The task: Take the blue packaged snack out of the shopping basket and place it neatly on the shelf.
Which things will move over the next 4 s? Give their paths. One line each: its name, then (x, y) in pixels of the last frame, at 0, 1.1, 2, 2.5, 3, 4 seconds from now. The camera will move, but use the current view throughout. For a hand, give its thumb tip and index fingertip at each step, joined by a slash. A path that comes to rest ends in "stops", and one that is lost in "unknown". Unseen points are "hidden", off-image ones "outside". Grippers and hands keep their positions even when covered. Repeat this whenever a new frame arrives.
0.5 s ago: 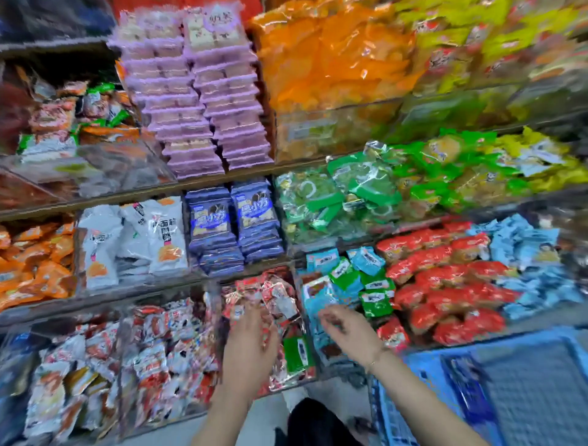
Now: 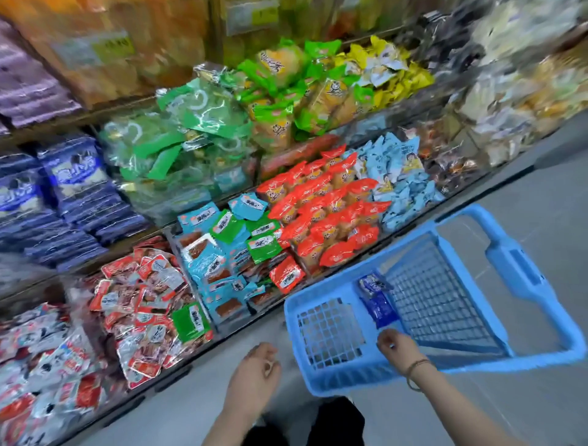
blue snack packet: (372, 289) (355, 307) (274, 334) (86, 295) outside (16, 192)
blue snack packet: (382, 310) (382, 300) (341, 319) (178, 276) (37, 162) (66, 167)
left hand: (278, 362)/(279, 351) (353, 305)/(352, 304) (267, 338)/(264, 332) (80, 317)/(75, 302) outside (51, 217)/(12, 167)
right hand: (379, 347)/(378, 349) (369, 293)/(369, 300) (345, 311)/(337, 317) (187, 288)/(183, 265) (8, 147)/(16, 146) (77, 204)/(52, 161)

